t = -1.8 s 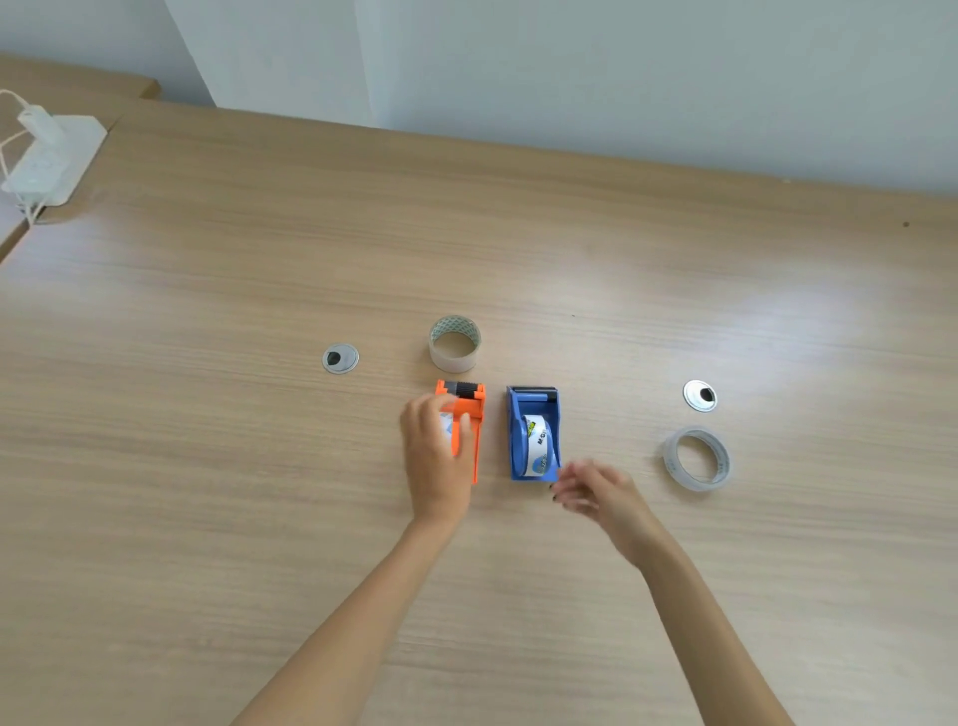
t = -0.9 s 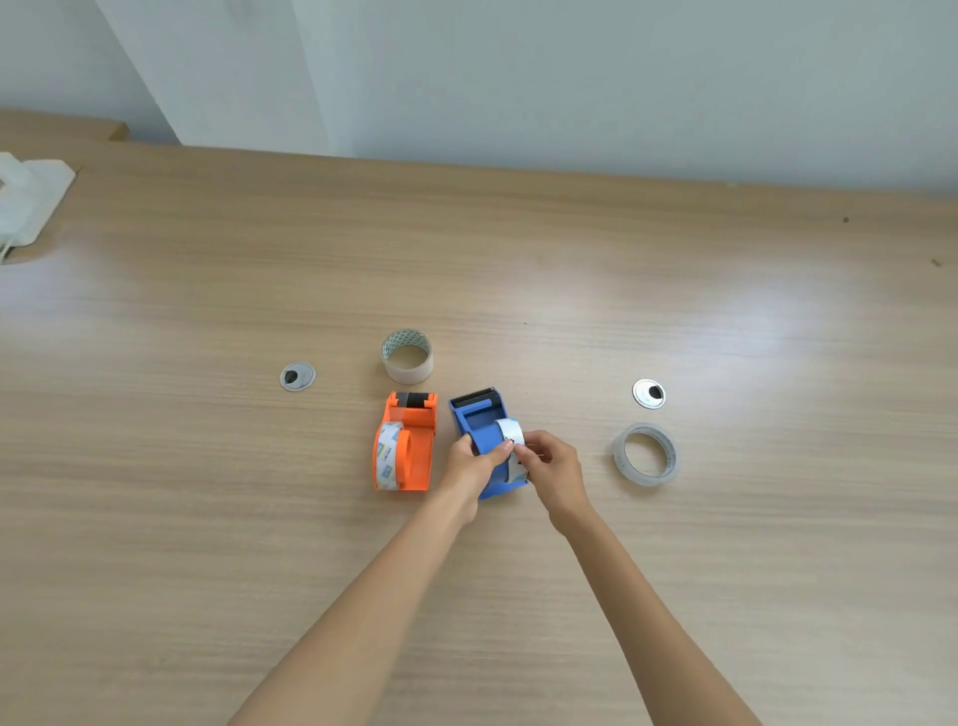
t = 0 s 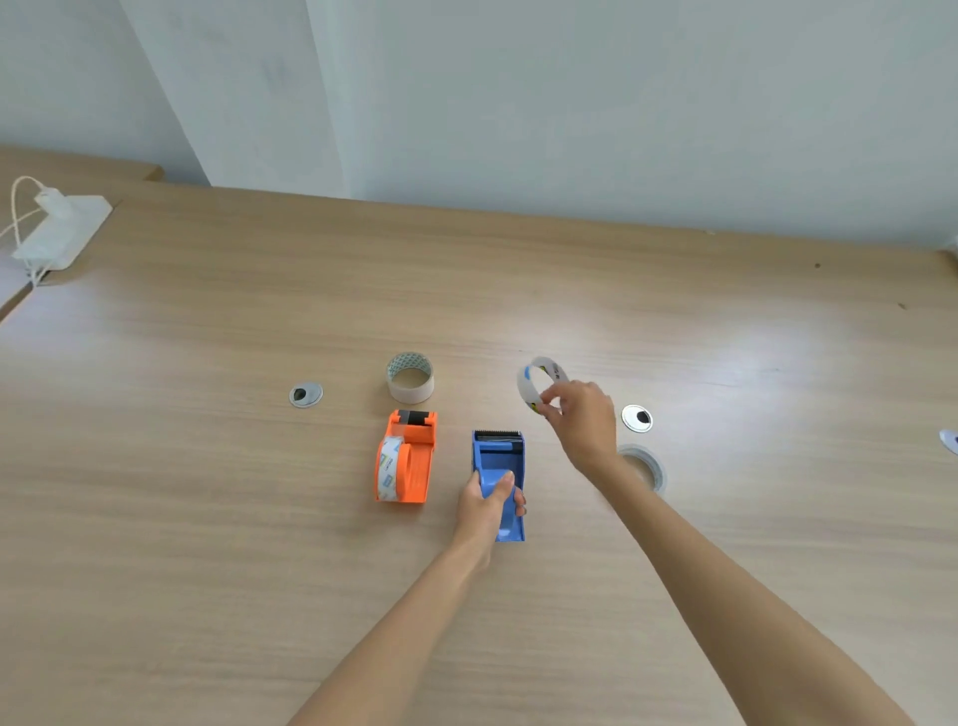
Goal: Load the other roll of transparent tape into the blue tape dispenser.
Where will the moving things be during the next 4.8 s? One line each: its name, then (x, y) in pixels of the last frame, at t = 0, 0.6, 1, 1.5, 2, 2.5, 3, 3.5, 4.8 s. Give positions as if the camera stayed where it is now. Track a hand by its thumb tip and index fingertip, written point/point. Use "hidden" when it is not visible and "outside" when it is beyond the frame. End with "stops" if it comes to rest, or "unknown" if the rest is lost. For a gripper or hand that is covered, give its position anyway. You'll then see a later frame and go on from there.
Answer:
blue tape dispenser: (498, 484) (491, 448) (491, 454) (499, 445) (521, 439) (483, 460) (509, 464) (501, 447) (503, 441)
thin tape roll with printed white core: (542, 385) (483, 373) (486, 381) stops
transparent tape roll: (642, 470) (642, 470) (642, 470) (614, 484) (552, 468) (561, 449) (521, 462) (508, 454) (497, 462)
left hand: (508, 472)/(509, 483) (497, 445)/(499, 454) (501, 453)/(502, 461) (506, 454)/(507, 467) (570, 465)/(548, 441) (505, 447)/(517, 456) (500, 415)/(532, 443) (528, 419)/(523, 431) (500, 428)/(530, 451)
right hand: (539, 402)/(541, 405) (511, 395)/(499, 397) (574, 413)/(573, 411) (609, 494)/(605, 494) (562, 470)/(551, 467) (560, 454)/(554, 448) (560, 492)/(544, 489) (529, 460)/(520, 449) (499, 493)/(497, 451)

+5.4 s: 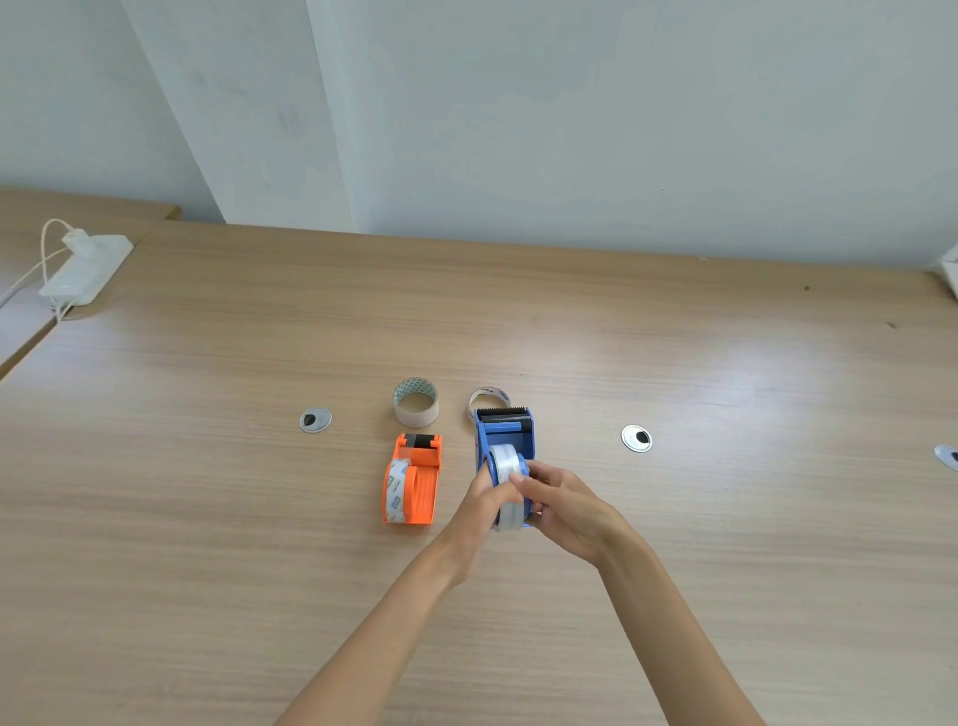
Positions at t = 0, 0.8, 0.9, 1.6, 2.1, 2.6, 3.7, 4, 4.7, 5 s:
blue tape dispenser: (506, 463) (506, 462) (509, 462) (518, 479) (533, 490) (522, 498) (509, 479) (498, 479) (499, 475) (491, 477)
transparent tape roll: (507, 484) (498, 480) (502, 482) (518, 497) (523, 503) (525, 503) (502, 490) stops
left hand: (526, 488)/(542, 476) (509, 454)/(531, 475) (512, 459)/(530, 473) (530, 489)/(546, 489) (546, 490)/(553, 494) (545, 488)/(550, 495) (512, 473)/(523, 492) (510, 455)/(522, 480) (510, 471)/(527, 490) (514, 475)/(526, 489)
right hand: (504, 475)/(489, 476) (502, 529)/(493, 478) (506, 522)/(497, 478) (524, 430)/(518, 440) (543, 411)/(533, 420) (526, 449)/(533, 429) (517, 406)/(521, 376) (509, 394)/(505, 393) (534, 427)/(526, 450) (511, 461)/(506, 473)

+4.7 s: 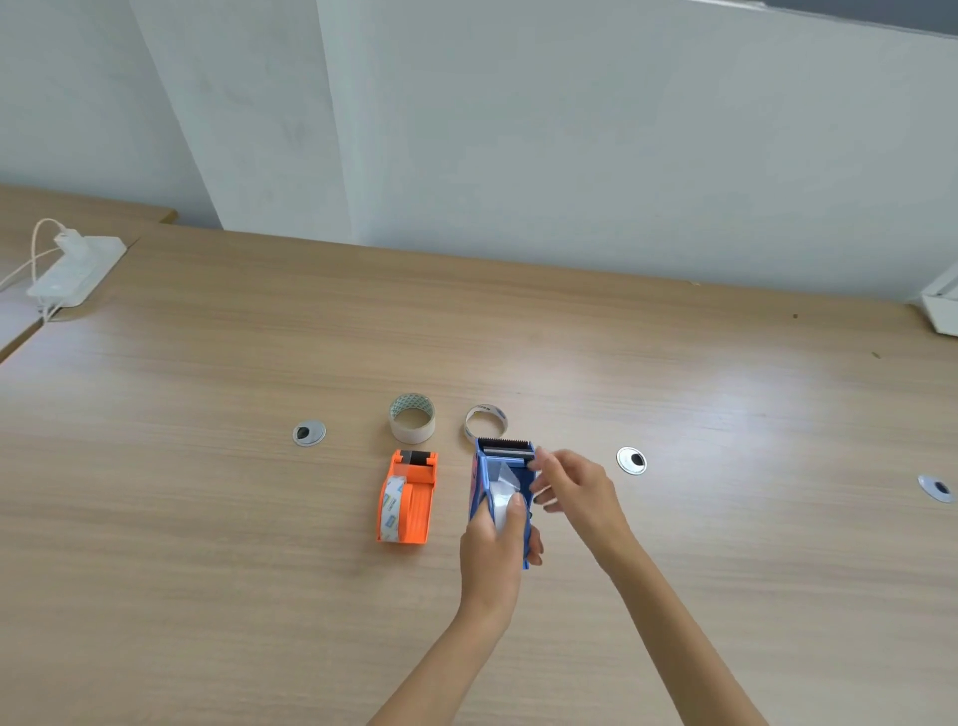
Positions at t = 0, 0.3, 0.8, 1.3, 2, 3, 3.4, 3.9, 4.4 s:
blue tape dispenser: (503, 498) (494, 500) (500, 493) (501, 485) (514, 504) (496, 467) (506, 469) (515, 480) (514, 480)
left hand: (514, 495)/(530, 514) (518, 499)/(530, 513) (524, 503)/(533, 514) (520, 498)/(532, 504) (516, 492)/(524, 526) (520, 477)/(524, 503) (533, 487)/(532, 519) (533, 497)/(535, 533) (532, 499)/(534, 539)
right hand: (538, 450)/(529, 473) (515, 485)/(510, 497) (518, 468)/(521, 471) (529, 451)/(533, 438) (511, 442)/(506, 445) (530, 440)/(531, 441) (530, 429)/(543, 442) (511, 435)/(528, 437) (505, 434)/(510, 425)

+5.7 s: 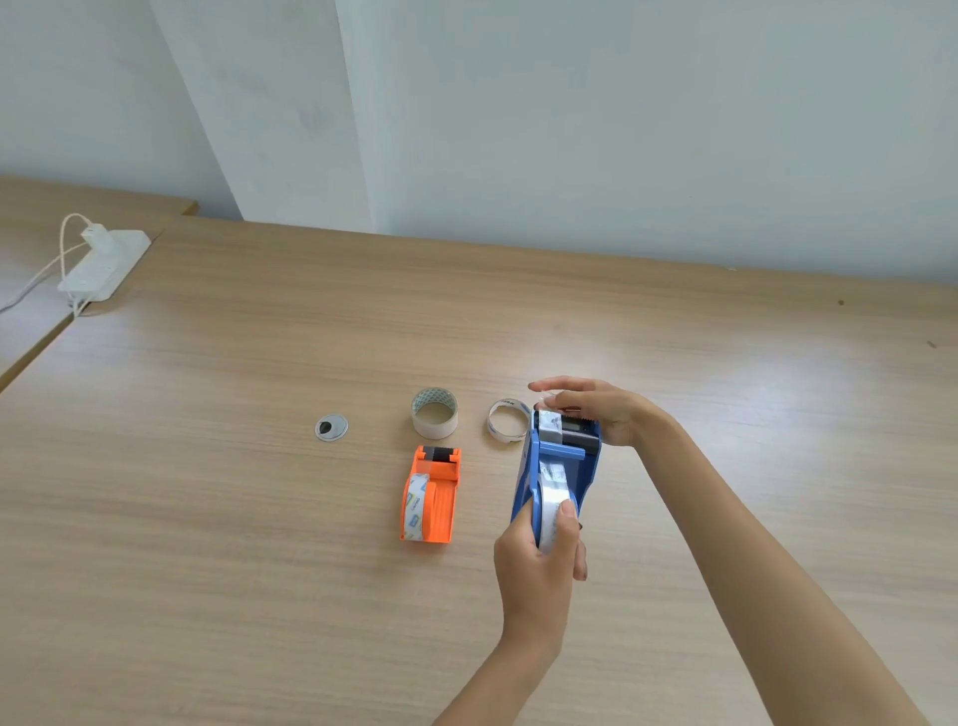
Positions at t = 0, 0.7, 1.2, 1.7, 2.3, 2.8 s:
blue tape dispenser: (555, 472) (548, 477) (540, 461) (533, 458) (518, 487) (514, 484)
transparent tape roll: (554, 501) (546, 495) (540, 481) (531, 469) (511, 483) (505, 478)
left hand: (566, 500)/(567, 546) (553, 487)/(556, 524) (548, 469)/(552, 507) (541, 455)/(543, 492) (517, 464)/(529, 492) (510, 461)/(523, 488)
right hand: (544, 404)/(530, 390) (525, 479)/(541, 477) (533, 469)/(533, 469) (536, 446)/(510, 463) (535, 477)/(511, 483) (535, 480)/(526, 489)

